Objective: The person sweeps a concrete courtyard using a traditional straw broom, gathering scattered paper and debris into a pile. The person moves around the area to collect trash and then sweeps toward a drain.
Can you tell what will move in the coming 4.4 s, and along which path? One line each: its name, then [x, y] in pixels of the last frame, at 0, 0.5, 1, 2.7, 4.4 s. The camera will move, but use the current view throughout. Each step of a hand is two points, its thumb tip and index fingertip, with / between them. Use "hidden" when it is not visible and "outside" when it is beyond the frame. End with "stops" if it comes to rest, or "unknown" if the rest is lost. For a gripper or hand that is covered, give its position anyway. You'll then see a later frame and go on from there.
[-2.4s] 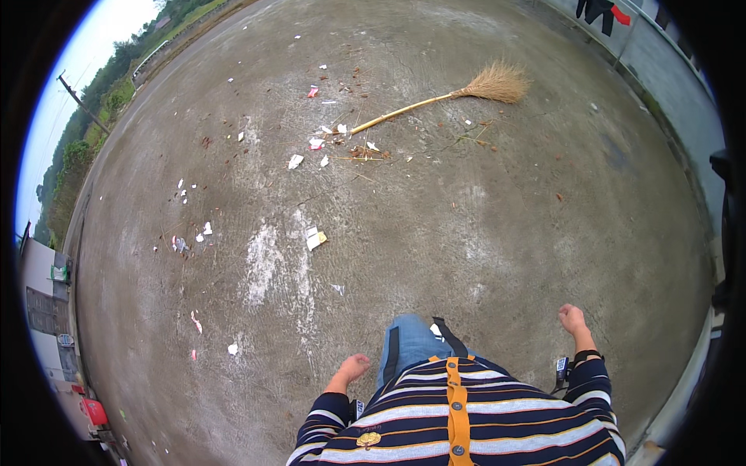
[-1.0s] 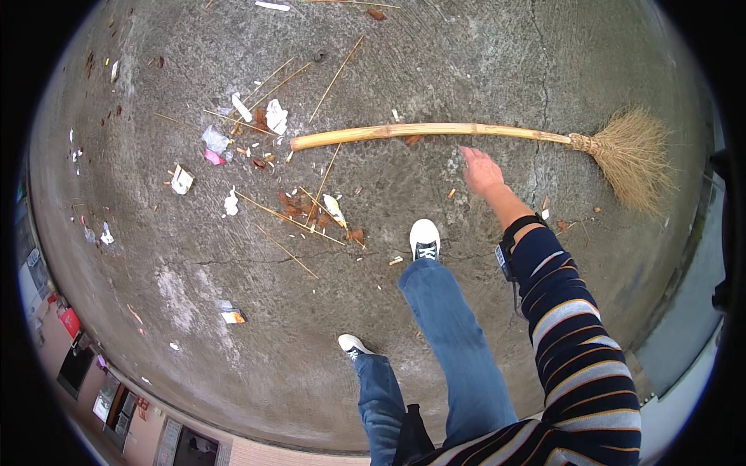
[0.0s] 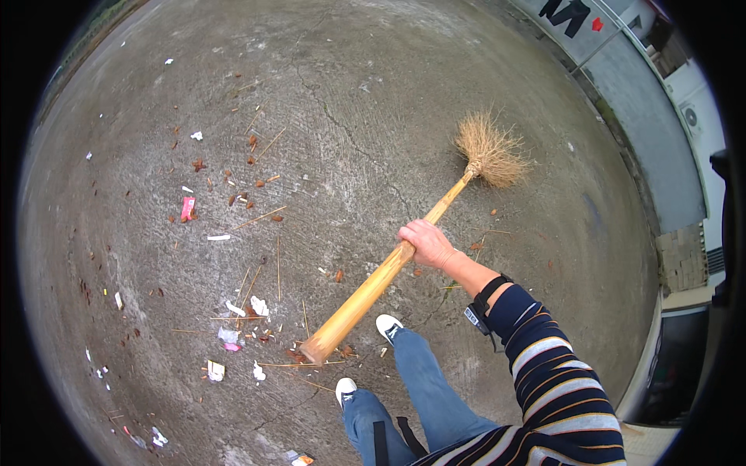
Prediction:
straw broom with bamboo handle: [443, 205] [628, 314] [612, 439] [598, 409] [630, 339]
left hand: [329, 446]/[329, 447] [323, 444]/[319, 439] [548, 408]/[558, 398] [590, 424]/[589, 422] [587, 369]/[585, 367]

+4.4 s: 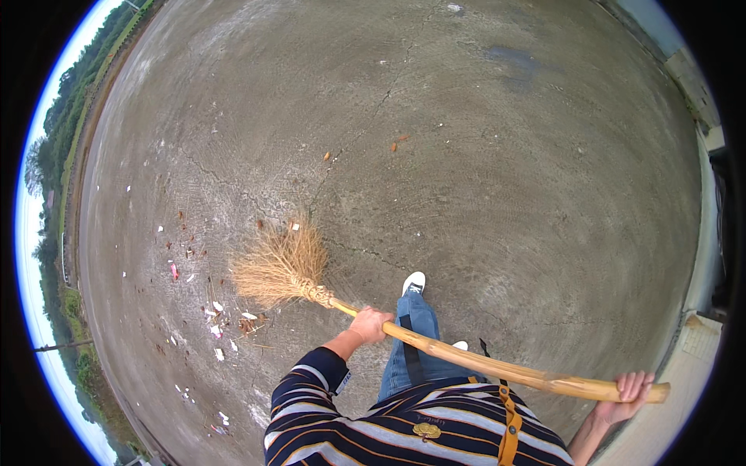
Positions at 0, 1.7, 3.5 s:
straw broom with bamboo handle: [349, 310] [335, 212] [268, 122]
left hand: [392, 330]/[387, 327] [379, 250]/[379, 247] [326, 155]/[324, 151]
right hand: [648, 389]/[645, 389] [685, 277]/[681, 278] [619, 24]/[611, 25]

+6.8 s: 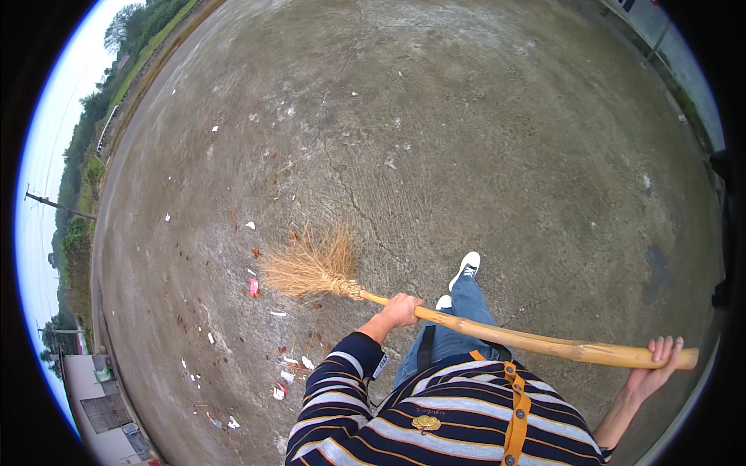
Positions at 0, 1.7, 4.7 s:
straw broom with bamboo handle: [378, 299] [254, 205] [211, 143]
left hand: [418, 315]/[420, 312] [301, 235]/[304, 233] [243, 150]/[246, 149]
right hand: [673, 350]/[672, 347] [473, 108]/[476, 112] [302, 7]/[302, 11]

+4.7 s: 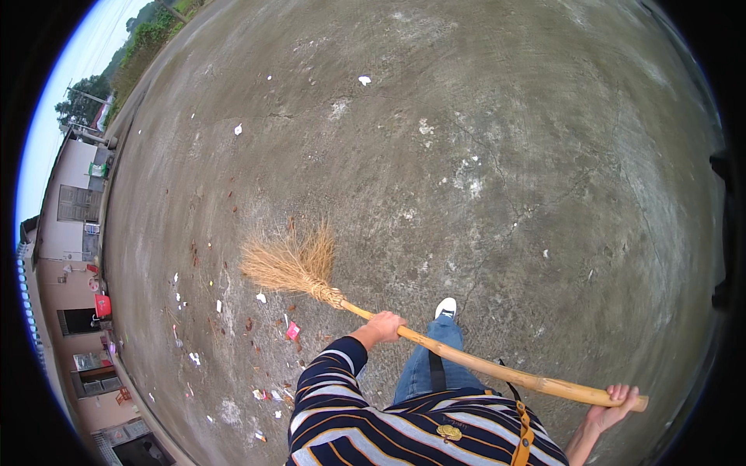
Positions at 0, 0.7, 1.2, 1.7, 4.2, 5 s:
straw broom with bamboo handle: [361, 312] [440, 276] [587, 257] [413, 197] [205, 228] [201, 267]
left hand: [399, 335]/[402, 331] [483, 309]/[484, 305] [596, 310]/[598, 307] [451, 228]/[452, 224] [198, 178]/[190, 182] [242, 227]/[235, 225]

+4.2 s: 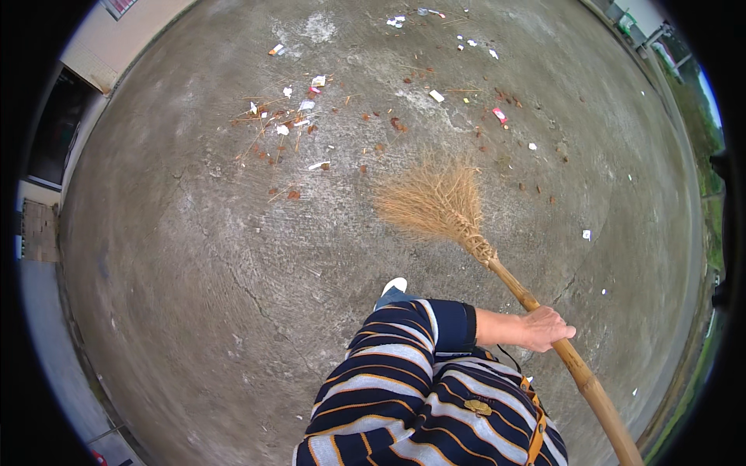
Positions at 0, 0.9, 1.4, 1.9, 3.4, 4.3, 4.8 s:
straw broom with bamboo handle: [513, 284] [465, 306] [584, 300] [446, 258] [465, 191] [289, 119] [450, 86]
paper scraps and dry leaf litter: [317, 86] [317, 86] [317, 86] [317, 86] [317, 86] [317, 86] [430, 11]
left hand: [554, 339]/[561, 333] [477, 315]/[486, 310] [581, 342]/[588, 343] [489, 282]/[499, 276] [495, 253]/[508, 255] [342, 162]/[350, 152] [482, 160]/[490, 159]

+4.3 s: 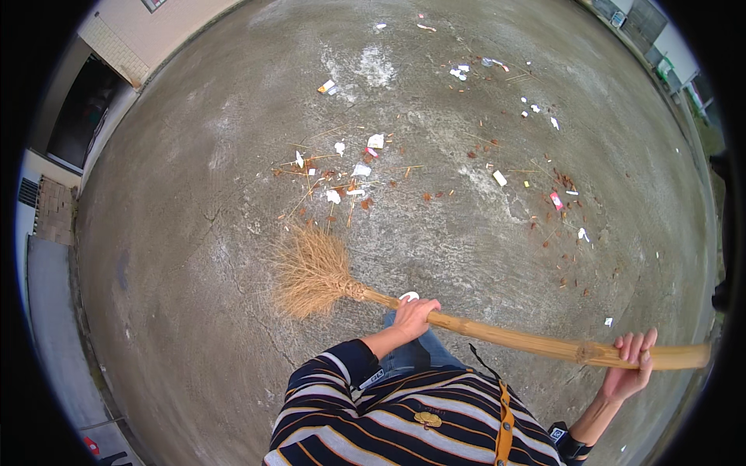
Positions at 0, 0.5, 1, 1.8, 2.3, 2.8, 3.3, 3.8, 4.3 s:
straw broom with bamboo handle: [386, 301] [555, 281] [468, 295] [297, 217] [500, 186] [423, 194] [350, 229] [489, 280] [496, 262]
paper scraps and dry leaf litter: [374, 144] [563, 172] [561, 195] [561, 195] [474, 90] [534, 183] stops
left hand: [426, 319]/[435, 312] [552, 335]/[559, 337] [495, 349]/[504, 350] [351, 248]/[356, 241] [520, 229]/[527, 226] [461, 251]/[474, 248] [344, 258]/[350, 252] [507, 328]/[519, 325] [503, 323]/[507, 321]

